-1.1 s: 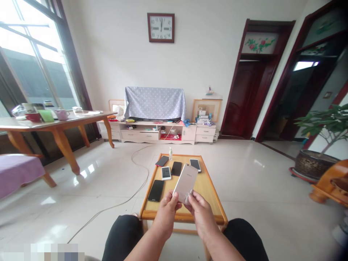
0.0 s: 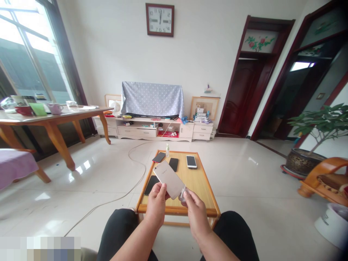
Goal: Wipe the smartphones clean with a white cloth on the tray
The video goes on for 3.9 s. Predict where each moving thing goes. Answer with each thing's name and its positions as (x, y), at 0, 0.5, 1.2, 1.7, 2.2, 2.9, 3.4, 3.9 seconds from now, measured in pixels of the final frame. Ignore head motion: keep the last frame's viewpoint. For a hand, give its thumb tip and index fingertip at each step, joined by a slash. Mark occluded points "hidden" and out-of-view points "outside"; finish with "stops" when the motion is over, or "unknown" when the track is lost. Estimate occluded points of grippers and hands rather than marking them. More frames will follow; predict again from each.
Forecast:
rose-gold smartphone with white front: (170, 181) (175, 182) (181, 185) (186, 192) (189, 192) (186, 195) (184, 195) (186, 199)
small white cloth: (183, 194) (188, 196) (182, 192) (194, 182) (182, 186) (196, 185) (190, 184) (193, 182)
left hand: (166, 184)/(169, 186) (173, 187)/(174, 190) (180, 192)/(182, 194) (182, 197)/(184, 198) (185, 199)/(187, 201) (179, 192)/(181, 196) stops
right hand: (187, 192)/(183, 188) (185, 192)/(185, 193) (185, 192)/(184, 193) (191, 184)/(192, 187) (186, 187)/(186, 188) (197, 182)/(197, 185) (192, 184)/(197, 174) (194, 184)/(201, 170)

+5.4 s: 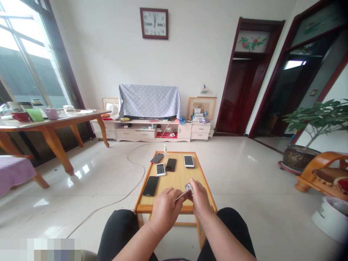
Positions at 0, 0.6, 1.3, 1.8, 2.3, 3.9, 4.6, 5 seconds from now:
rose-gold smartphone with white front: (182, 196) (182, 198) (171, 205) (179, 199) (191, 188) (179, 181) (177, 179) (168, 178)
small white cloth: (189, 188) (188, 184) (172, 194) (188, 184) hidden hidden hidden hidden
left hand: (182, 198)/(183, 199) (184, 201)/(185, 204) (173, 208)/(174, 207) (180, 205)/(180, 207) (181, 189)/(188, 184) (174, 178)/(177, 176) (159, 169)/(175, 162) (153, 170)/(172, 166)
right hand: (193, 179)/(190, 186) (192, 182)/(189, 173) (178, 190)/(175, 180) (193, 182)/(191, 174) (180, 203)/(181, 183) (181, 193)/(183, 173) (197, 179)/(189, 185) (171, 201)/(176, 179)

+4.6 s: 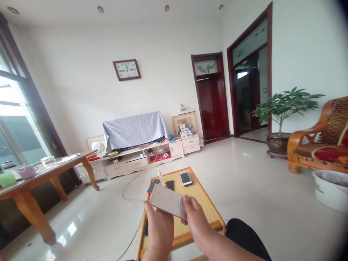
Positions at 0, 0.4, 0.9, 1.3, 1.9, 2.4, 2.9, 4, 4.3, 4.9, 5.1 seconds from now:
rose-gold smartphone with white front: (169, 202) (161, 205) (170, 203) (181, 215) (178, 211) stops
small white cloth: hidden hidden hidden (190, 191) (187, 188) (185, 186) (184, 189) (176, 209) (178, 194) (179, 191) (177, 205)
left hand: (149, 198)/(164, 186) (144, 201)/(163, 191) (172, 204)/(172, 196) (171, 206)/(180, 204) (172, 208)/(180, 202) (172, 209)/(182, 206) (174, 209)/(182, 205) (170, 208)/(178, 208) (173, 208)/(180, 205) stops
right hand: (186, 196)/(182, 205) (167, 228)/(167, 203) (166, 201)/(168, 190) (184, 188)/(183, 187) (181, 210)/(178, 191) (189, 189)/(185, 183) (188, 192)/(184, 193) (180, 214)/(176, 215) (181, 198)/(178, 198) (182, 195)/(181, 196) (180, 206)/(178, 206)

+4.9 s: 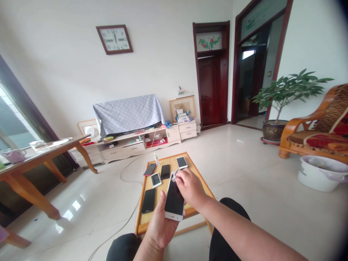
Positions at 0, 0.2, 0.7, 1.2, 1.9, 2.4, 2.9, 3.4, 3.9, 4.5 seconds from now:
rose-gold smartphone with white front: (175, 197) (174, 197) (172, 191) (178, 206) (169, 198) (168, 195) (178, 163) (177, 158) stops
small white cloth: (175, 176) (172, 189) (173, 202) (182, 183) (186, 190) (189, 195) (189, 174) (185, 169) (182, 168) hidden
left hand: (167, 191)/(177, 189) (166, 192)/(175, 190) (165, 191)/(175, 189) (173, 198)/(180, 195) (165, 195)/(170, 196) (165, 186)/(167, 188) (152, 190)/(146, 188) stops
right hand: (178, 180)/(176, 180) (175, 190)/(173, 191) (176, 206)/(176, 208) (185, 185)/(184, 185) (182, 180)/(179, 182) (181, 190)/(185, 193) (185, 167)/(187, 170) (182, 163)/(183, 165) (181, 163)/(183, 165) (180, 162)/(183, 161)

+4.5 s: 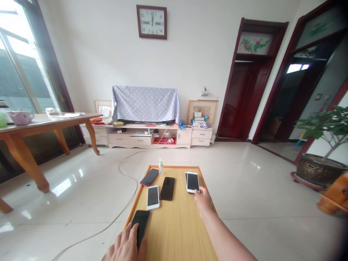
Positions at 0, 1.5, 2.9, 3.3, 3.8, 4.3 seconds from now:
rose-gold smartphone with white front: (192, 182) (198, 193) stops
black smartphone with white back label: (139, 228) (156, 242) (169, 255) outside (159, 258) (158, 241)
left hand: (141, 237)/(136, 225) outside/(145, 245) outside outside outside outside
right hand: (194, 190)/(198, 188) outside outside outside outside outside

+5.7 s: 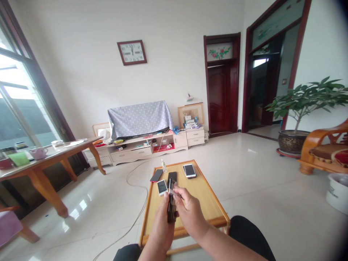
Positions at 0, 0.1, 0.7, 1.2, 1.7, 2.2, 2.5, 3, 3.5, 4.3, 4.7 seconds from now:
small white cloth: (172, 193) (165, 202) (164, 200) (162, 207) (166, 209) (166, 207) (170, 190) (170, 204) (179, 185) (168, 203) (171, 190)
black smartphone with white back label: (171, 202) (170, 199) (170, 199) (168, 201) (163, 200) (164, 200) (171, 206) (163, 200) (176, 210) (167, 207) (167, 211)
left hand: (168, 195)/(173, 191) (166, 195)/(176, 193) (165, 197)/(175, 192) (156, 196)/(173, 193) (159, 196)/(169, 190) (155, 195)/(169, 190) (167, 199)/(173, 191) (162, 198)/(162, 192) (173, 203)/(170, 190) (163, 197)/(173, 192) (162, 199)/(171, 192)
right hand: (176, 198)/(172, 191) (170, 213)/(164, 202) (167, 227)/(161, 205) (164, 238)/(158, 212) (169, 238)/(163, 212) (169, 240)/(163, 214) (172, 203)/(167, 187) (175, 215)/(168, 207) (178, 180)/(178, 184) (172, 222)/(164, 212) (173, 210)/(168, 194)

